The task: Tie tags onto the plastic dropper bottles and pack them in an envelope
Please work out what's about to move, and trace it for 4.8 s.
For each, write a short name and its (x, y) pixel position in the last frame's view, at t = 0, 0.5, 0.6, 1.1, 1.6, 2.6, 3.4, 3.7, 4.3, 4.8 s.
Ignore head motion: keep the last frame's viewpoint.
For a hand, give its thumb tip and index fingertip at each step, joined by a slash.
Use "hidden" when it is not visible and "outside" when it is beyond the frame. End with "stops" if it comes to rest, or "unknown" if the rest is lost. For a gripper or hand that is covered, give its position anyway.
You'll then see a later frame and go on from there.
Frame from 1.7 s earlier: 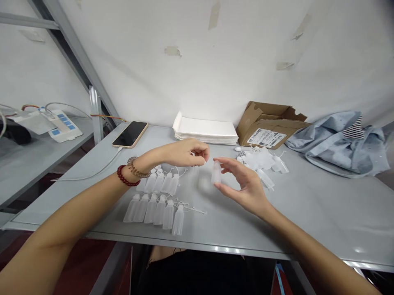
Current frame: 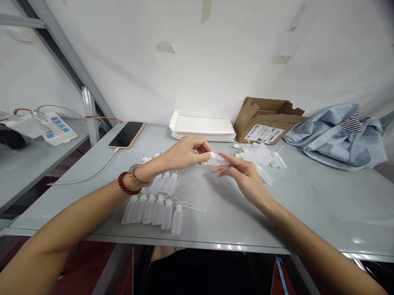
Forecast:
translucent plastic dropper bottle: (219, 160) (219, 165) (219, 162) (217, 163) (218, 163) (221, 166) (242, 159) (279, 141) hidden hidden
small white bottle cap: (212, 156) (211, 157) (212, 153) (210, 159) (212, 159) (214, 163) (236, 159) hidden hidden hidden
left hand: (212, 156)/(213, 158) (211, 157)/(216, 159) (213, 154)/(217, 154) (217, 156)/(202, 168) (215, 160)/(205, 166) (218, 163)/(201, 170) (216, 156)/(218, 143) (192, 138)/(192, 144) (158, 156)/(155, 157) (161, 159)/(156, 158)
right hand: (222, 167)/(216, 155) (223, 162)/(213, 168) (224, 161)/(214, 167) (222, 165)/(214, 168) (222, 163)/(215, 173) (225, 165)/(217, 173) (242, 147)/(239, 160) (273, 138)/(272, 138) (206, 189)/(200, 180) (174, 243)/(176, 202)

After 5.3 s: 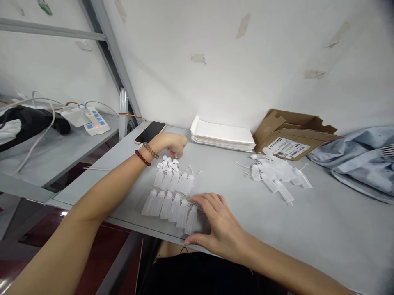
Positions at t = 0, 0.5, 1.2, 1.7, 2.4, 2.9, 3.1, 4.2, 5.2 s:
translucent plastic dropper bottle: (191, 220) (192, 218) (220, 187) (237, 176) (235, 172) (229, 168) (229, 170) (234, 177) (233, 174)
small white bottle cap: hidden hidden (206, 148) (239, 152) (232, 162) (225, 159) (224, 162) (226, 170) (225, 169)
left hand: (179, 159)/(176, 158) (179, 159)/(176, 157) (208, 155)/(211, 152) (243, 148)/(242, 156) (235, 156)/(235, 163) (229, 155)/(227, 160) (228, 162)/(225, 162) (231, 172)/(226, 176) (231, 186)/(228, 167)
right hand: (182, 246)/(189, 201) (190, 234)/(189, 205) (221, 200)/(223, 181) (236, 189)/(247, 175) (243, 184)/(239, 178) (241, 182)/(225, 176) (235, 181)/(227, 181) (240, 171)/(237, 176) (240, 171)/(228, 173)

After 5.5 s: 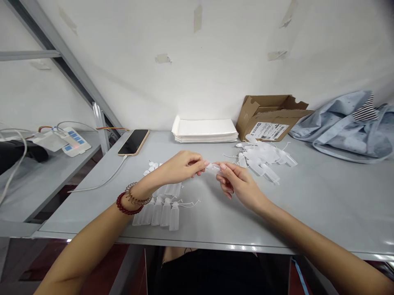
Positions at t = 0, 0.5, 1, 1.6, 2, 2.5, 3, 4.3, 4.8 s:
translucent plastic dropper bottle: (215, 170) (214, 169) (217, 173) (214, 173) (219, 176) (286, 137) hidden hidden hidden
translucent plastic dropper bottle: (174, 217) (174, 217) (174, 217) (174, 217) (174, 217) (174, 217) (174, 217) (177, 214) (204, 185)
left hand: (211, 163)/(202, 175) (211, 159)/(201, 175) (210, 171)/(207, 175) (214, 164)/(197, 178) (215, 168)/(204, 175) (176, 138)/(175, 143) (145, 162)/(153, 159) (153, 161)/(153, 161) (201, 167)/(201, 168)
right hand: (219, 164)/(213, 171) (218, 172)/(210, 169) (218, 167)/(216, 178) (217, 171)/(211, 178) (217, 166)/(214, 180) (278, 133)/(275, 139) (268, 144)/(271, 149) (175, 230)/(172, 200) (207, 196)/(201, 173)

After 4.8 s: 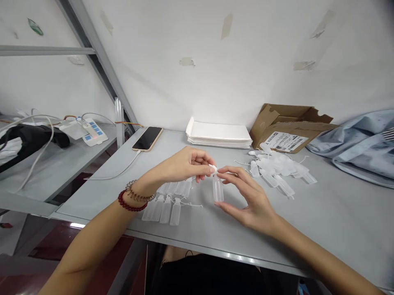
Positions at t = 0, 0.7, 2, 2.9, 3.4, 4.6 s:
translucent plastic dropper bottle: (218, 189) (215, 189) (219, 187) (223, 190) (221, 185) (272, 161)
small white bottle cap: (214, 170) (210, 178) (213, 180) (215, 183) (215, 181) hidden
left hand: (218, 171)/(216, 172) (215, 175)/(211, 180) (216, 182)/(216, 185) (220, 187)/(215, 189) (221, 178)/(201, 188) (173, 165)/(175, 163)
right hand: (219, 201)/(217, 177) (223, 196)/(210, 188) (222, 193)/(226, 192) (227, 192)/(234, 193) (228, 193)/(224, 197) (266, 158)/(267, 156)

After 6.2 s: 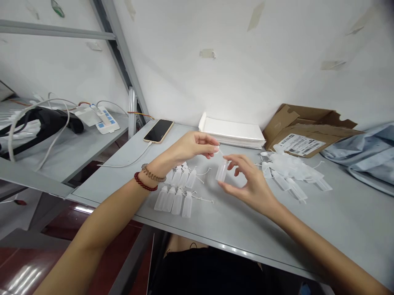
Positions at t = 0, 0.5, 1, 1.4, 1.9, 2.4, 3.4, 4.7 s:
translucent plastic dropper bottle: (222, 170) (229, 175) (229, 174) (229, 173) (228, 178) (231, 177) (229, 182) (236, 182)
small white bottle cap: (217, 151) (229, 155) (230, 157) (229, 159) (229, 158) (228, 161) (228, 170) (230, 171)
left hand: (220, 150)/(219, 147) (230, 153)/(232, 147) (229, 155)/(232, 150) (230, 155)/(233, 153) (230, 153)/(228, 156) (231, 156)/(229, 155) (230, 166)/(229, 163) (230, 177)/(239, 167)
right hand: (221, 181)/(221, 160) (229, 189)/(230, 157) (230, 188)/(231, 156) (231, 187)/(231, 159) (229, 192)/(230, 167) (233, 191)/(231, 167) (233, 196)/(226, 184) (240, 182)/(243, 175)

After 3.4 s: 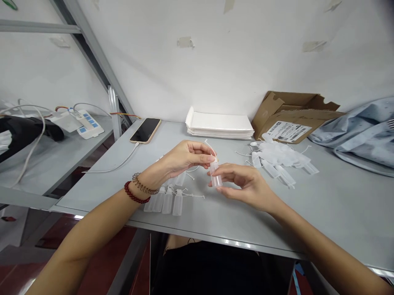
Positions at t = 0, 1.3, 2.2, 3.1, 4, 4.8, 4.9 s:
translucent plastic dropper bottle: (216, 176) (223, 176) (220, 172) (223, 173) (221, 176) (229, 181) (231, 172)
small white bottle cap: (214, 164) (216, 165) (214, 166) (218, 172) (216, 173) (217, 176) (221, 165)
left hand: (215, 160)/(215, 157) (215, 171)/(224, 160) (217, 160)/(212, 169) (223, 167)/(211, 178) (222, 174)/(210, 183) (221, 181)/(222, 183) (217, 168)/(221, 162)
right hand: (219, 190)/(212, 179) (226, 175)/(229, 168) (222, 171)/(231, 173) (222, 178)/(227, 179) (218, 182)/(226, 181) (220, 169)/(223, 178) (228, 162)/(232, 167)

